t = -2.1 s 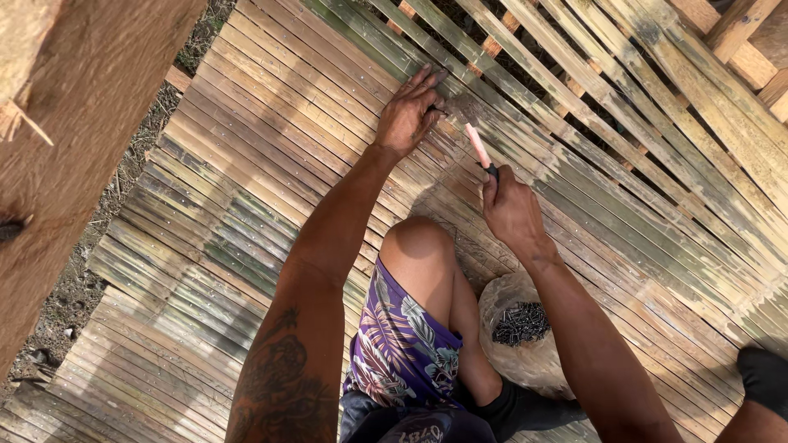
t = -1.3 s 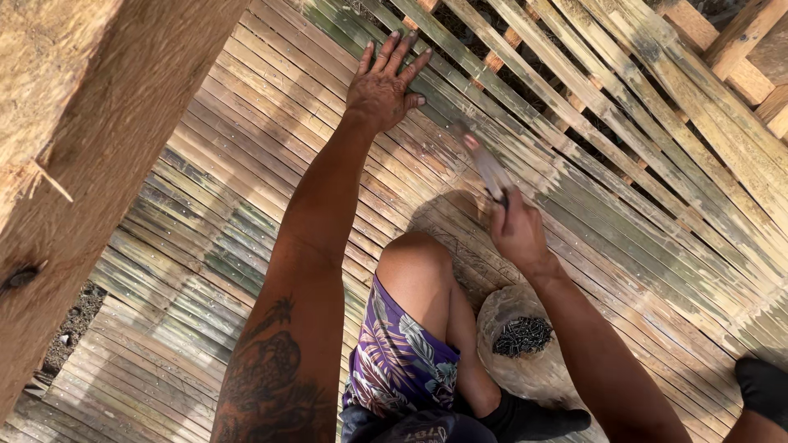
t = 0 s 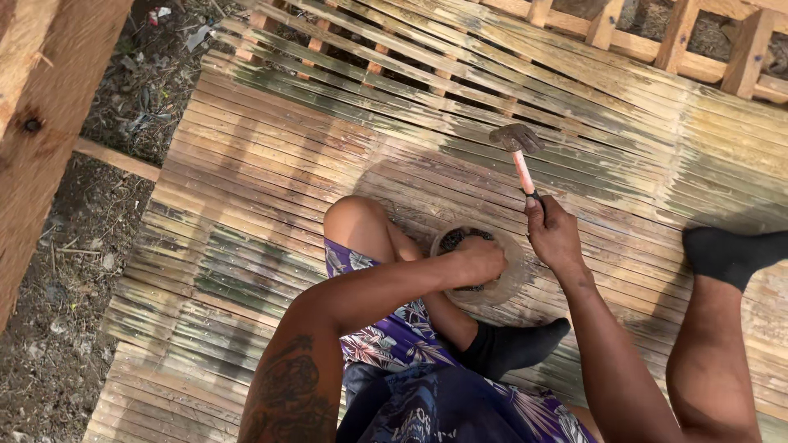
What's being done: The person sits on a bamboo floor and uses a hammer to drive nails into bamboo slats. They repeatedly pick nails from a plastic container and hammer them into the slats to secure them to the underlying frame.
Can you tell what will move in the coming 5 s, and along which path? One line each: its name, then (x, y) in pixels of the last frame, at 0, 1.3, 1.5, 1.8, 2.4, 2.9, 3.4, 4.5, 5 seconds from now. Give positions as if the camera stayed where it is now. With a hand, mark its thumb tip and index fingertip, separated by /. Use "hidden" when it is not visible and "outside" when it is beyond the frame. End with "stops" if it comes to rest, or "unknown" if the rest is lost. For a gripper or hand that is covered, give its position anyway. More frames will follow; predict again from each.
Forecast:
claw hammer with pink and black handle: (523, 171) (671, 216) (688, 209) (681, 196) (707, 231) (657, 202) (613, 213) (588, 211) (588, 199)
left hand: (490, 272)/(490, 272) (633, 176)/(634, 170) (632, 178)/(630, 175) (627, 178)/(632, 166) (604, 174)/(610, 139) (597, 177)/(610, 140) (516, 264)/(522, 267) (504, 255)/(505, 249) (559, 156)/(563, 146)
right hand: (529, 199)/(530, 211) (658, 238)/(643, 251) (669, 235)/(658, 242) (666, 230)/(660, 238) (684, 221)/(685, 219) (643, 228)/(642, 240) (601, 234)/(595, 245) (577, 231)/(569, 244) (582, 222)/(576, 234)

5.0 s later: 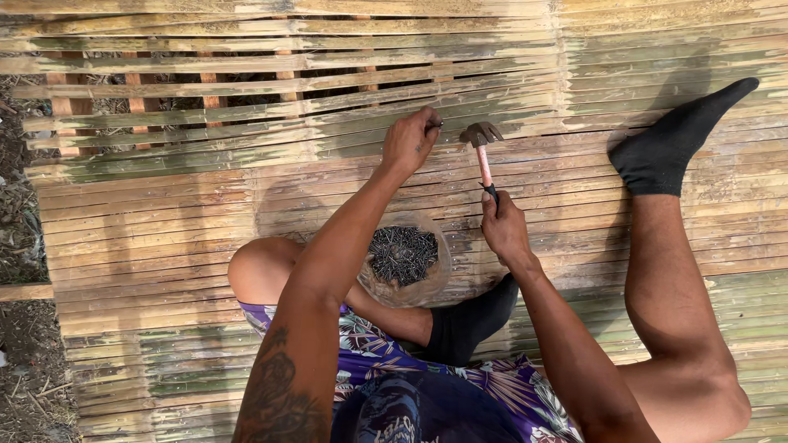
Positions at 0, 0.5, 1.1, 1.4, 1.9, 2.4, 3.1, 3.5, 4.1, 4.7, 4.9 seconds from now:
claw hammer with pink and black handle: (484, 165) (474, 152) (462, 157) (436, 165) (424, 176) (411, 170) (494, 164) (483, 167) (480, 154) (472, 198) (463, 196)
left hand: (436, 133)/(436, 121) (447, 132)/(445, 126) (377, 146)/(366, 114) (356, 156)/(342, 127) (357, 157)/(331, 121) (354, 160)/(331, 119) (347, 154)/(336, 120) (333, 145)/(332, 118) (379, 173)/(376, 159) (404, 276)/(407, 273) (421, 273)/(419, 261)
right hand: (485, 193)/(489, 202) (483, 184)/(488, 193) (469, 186)/(474, 191) (445, 191)/(453, 197) (442, 192)/(454, 187) (440, 176)/(457, 168) (485, 191)/(484, 187) (479, 190)/(482, 183) (477, 183)/(486, 192) (475, 222)/(485, 233) (466, 222)/(476, 233)

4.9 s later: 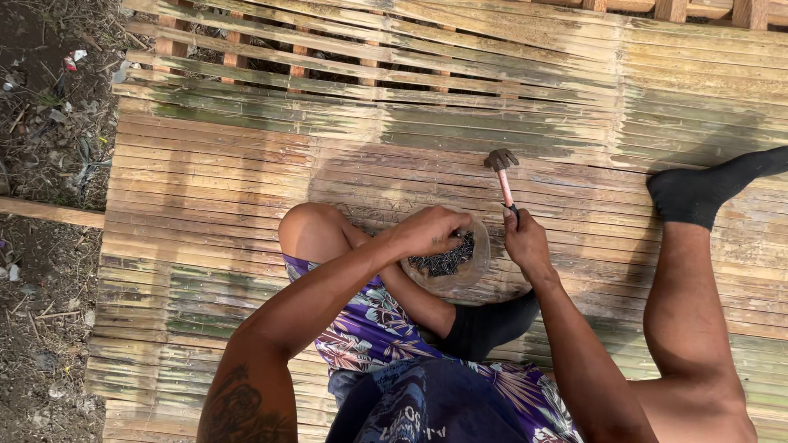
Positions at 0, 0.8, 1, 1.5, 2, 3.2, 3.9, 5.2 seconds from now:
claw hammer with pink and black handle: (506, 187) (486, 166) (483, 157) (482, 146) (444, 156) (494, 169) (558, 197) (484, 161)
small metal nail: hidden (439, 115) (443, 123) (446, 130) hidden hidden hidden hidden
left hand: (456, 243)/(456, 232) (438, 116)/(436, 111) (444, 125)/(441, 120) (445, 134)/(441, 128) (375, 117)/(359, 87) (429, 122)/(419, 92) (424, 130)/(423, 97) (453, 247)/(465, 242)
right hand: (505, 210)/(510, 224) (489, 187)/(495, 200) (487, 182)/(492, 192) (484, 167)/(491, 172) (458, 174)/(469, 171) (489, 172)/(488, 167) (509, 190)/(516, 180) (492, 182)/(503, 195)

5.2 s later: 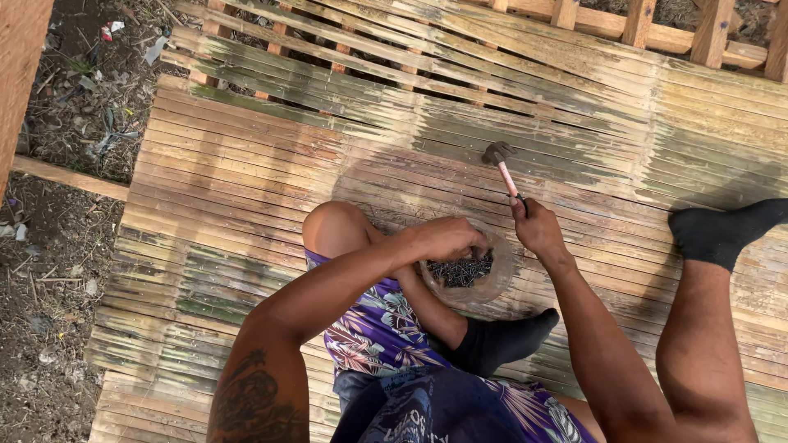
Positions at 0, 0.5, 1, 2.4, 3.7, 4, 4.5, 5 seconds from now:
claw hammer with pink and black handle: (507, 178) (407, 118) (335, 105) (266, 97) (450, 169) (452, 166) (411, 120) (400, 99)
small metal nail: hidden (319, 99) (272, 90) (226, 88) hidden hidden hidden hidden
left hand: (466, 256)/(479, 254) (322, 102)/(321, 94) (268, 92)/(265, 86) (236, 111)/(222, 87) (450, 250)/(447, 250) (442, 244)/(438, 244) (432, 237)/(453, 219) (436, 199)/(439, 188)
right hand: (513, 200)/(520, 214) (418, 141)/(429, 150) (349, 128)/(359, 130) (287, 123)/(299, 129) (461, 191)/(471, 195) (465, 189)/(475, 195) (424, 145)/(439, 151) (414, 124)/(427, 137)

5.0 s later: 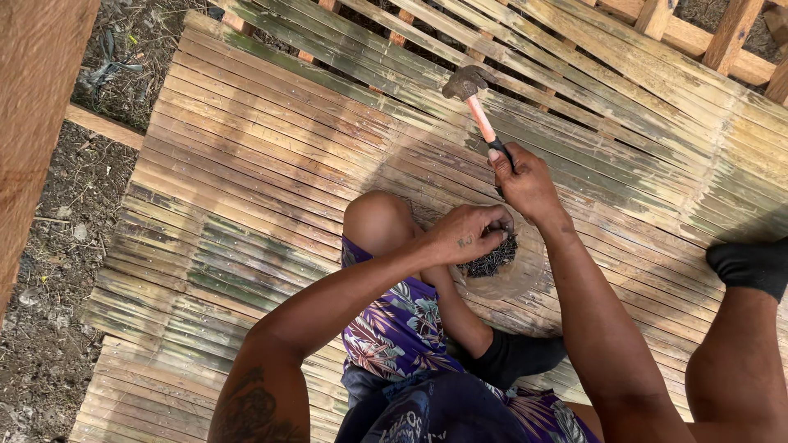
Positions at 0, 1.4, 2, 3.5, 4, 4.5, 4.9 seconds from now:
claw hammer with pink and black handle: (480, 119) (521, 156) (321, 90) (248, 43) (410, 118) (513, 181) (502, 176)
left hand: (499, 234)/(503, 222) (490, 250)/(510, 236) (229, 72)/(237, 88) (263, 120)/(255, 121) (266, 109)/(233, 87) (487, 280)/(486, 278) (493, 278)/(505, 269)
right hand: (492, 151)/(499, 165) (527, 193)/(531, 205) (344, 118)/(347, 119) (244, 54)/(245, 41) (432, 140)/(440, 147) (528, 209)/(529, 212) (525, 206)/(530, 206)

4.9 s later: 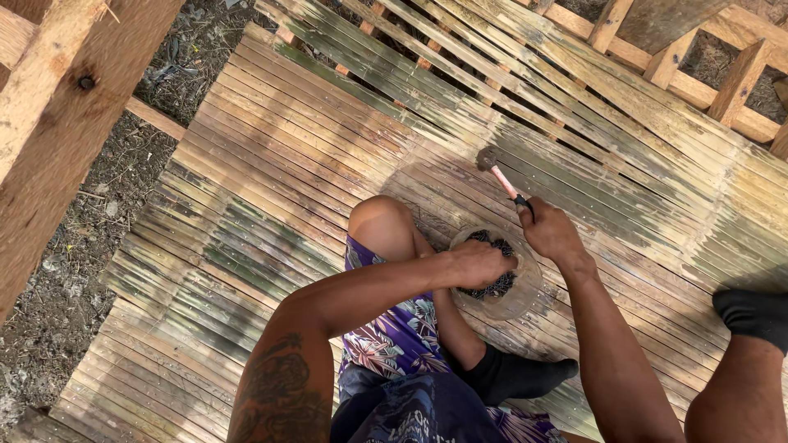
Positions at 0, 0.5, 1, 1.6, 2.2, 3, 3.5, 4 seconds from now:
claw hammer with pink and black handle: (504, 181) (411, 100) (377, 70) (356, 61) (389, 85) (345, 42) (352, 53) (355, 71)
small metal nail: hidden (339, 78) (330, 63) (337, 58) hidden hidden hidden hidden
left hand: (487, 275)/(500, 268) (338, 82)/(338, 76) (329, 64)/(327, 57) (339, 59)/(333, 55) (314, 73)/(313, 50) (313, 75)/(312, 48) (311, 78)/(306, 52) (311, 77)/(304, 52)
right hand: (522, 209)/(527, 211) (421, 127)/(420, 136) (390, 98)/(394, 105) (374, 94)/(377, 95) (396, 114)/(403, 124) (367, 71)/(376, 51) (374, 78)/(387, 63) (382, 92)/(394, 74)

